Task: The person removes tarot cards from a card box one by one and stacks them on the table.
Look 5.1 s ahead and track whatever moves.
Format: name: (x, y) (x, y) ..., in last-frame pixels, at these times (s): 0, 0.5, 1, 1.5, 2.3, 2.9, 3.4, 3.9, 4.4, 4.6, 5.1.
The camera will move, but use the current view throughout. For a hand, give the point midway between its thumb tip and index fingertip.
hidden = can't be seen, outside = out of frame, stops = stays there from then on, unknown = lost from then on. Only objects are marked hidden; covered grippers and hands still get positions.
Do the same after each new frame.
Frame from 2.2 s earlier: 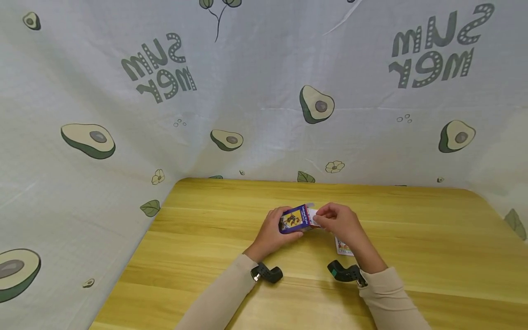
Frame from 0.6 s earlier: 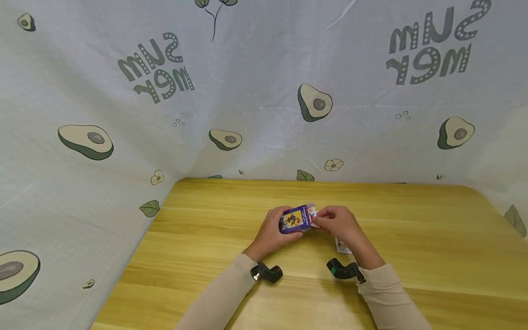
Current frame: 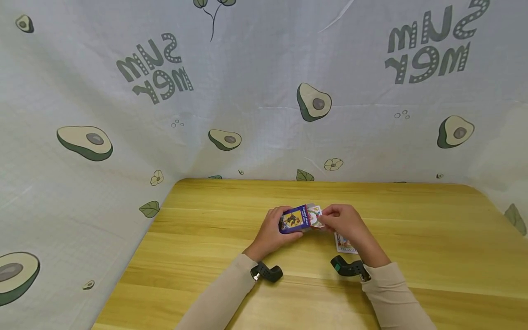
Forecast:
tarot card with green wreath: (315, 215) (318, 215) (321, 215) (324, 215) (329, 215) (339, 213) (347, 212) (350, 212) (353, 218) (353, 219) (351, 225)
right hand: (330, 218) (338, 217) (344, 217) (350, 216) (359, 215) (368, 212) (376, 208) (375, 202) (373, 203) (371, 204) (367, 210)

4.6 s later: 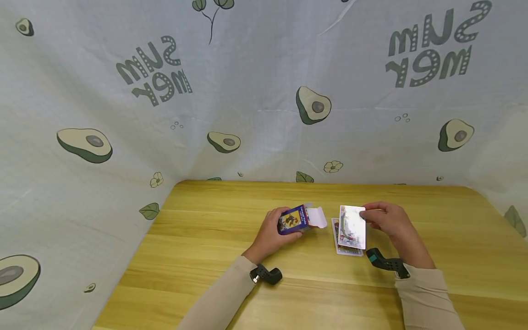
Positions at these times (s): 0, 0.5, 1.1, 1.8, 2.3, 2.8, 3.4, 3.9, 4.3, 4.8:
tarot card with green wreath: (352, 226) (346, 236) (344, 237) (344, 239) (343, 240) (343, 240) (344, 240) (343, 241) (339, 250) (339, 250)
right hand: (372, 212) (367, 218) (367, 220) (366, 223) (366, 224) (365, 225) (364, 225) (365, 224) (360, 218) (348, 214)

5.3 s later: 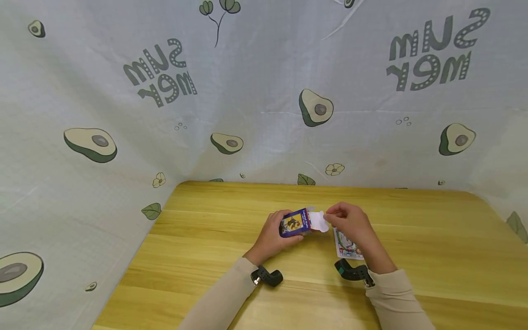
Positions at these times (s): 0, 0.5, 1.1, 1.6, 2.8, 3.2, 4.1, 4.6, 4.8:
tarot card with orange wheel: hidden hidden hidden hidden (316, 219) (318, 220) (323, 220) (326, 218) (328, 217)
right hand: (337, 216) (330, 221) (324, 226) (326, 228) (332, 222) (336, 222) (349, 220) (355, 218) (357, 218)

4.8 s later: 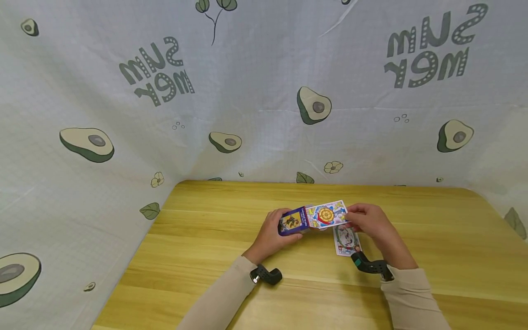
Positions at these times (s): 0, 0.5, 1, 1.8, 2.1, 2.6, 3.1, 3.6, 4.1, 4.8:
tarot card with orange wheel: (327, 215) (333, 214) (338, 214) (348, 210) (350, 215) (350, 221) (351, 225) (352, 231) (350, 233) (348, 236)
right hand: (356, 215) (363, 212) (367, 211) (376, 207) (377, 207) (375, 208) (372, 210) (368, 214) (367, 218) (366, 222)

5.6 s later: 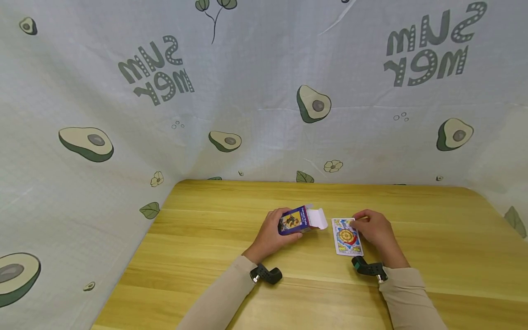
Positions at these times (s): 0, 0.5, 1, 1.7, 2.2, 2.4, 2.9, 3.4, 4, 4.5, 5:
right hand: (365, 223) (365, 224) (364, 224) (357, 214) (345, 212) (340, 213) (332, 216) (328, 221) stops

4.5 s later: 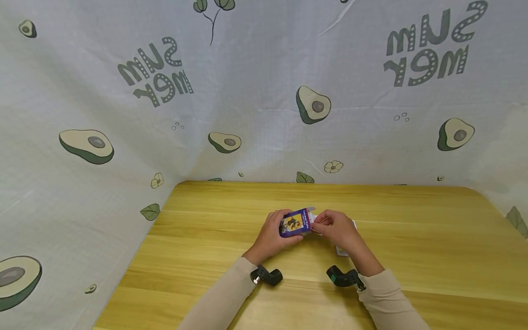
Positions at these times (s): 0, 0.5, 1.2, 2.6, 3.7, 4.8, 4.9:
pale tarot card with teal band: hidden (313, 217) (317, 217) (330, 214) (345, 209) (352, 215) (352, 216)
right hand: (324, 227) (327, 223) (335, 219) (358, 213) (373, 207) (379, 207) (379, 207)

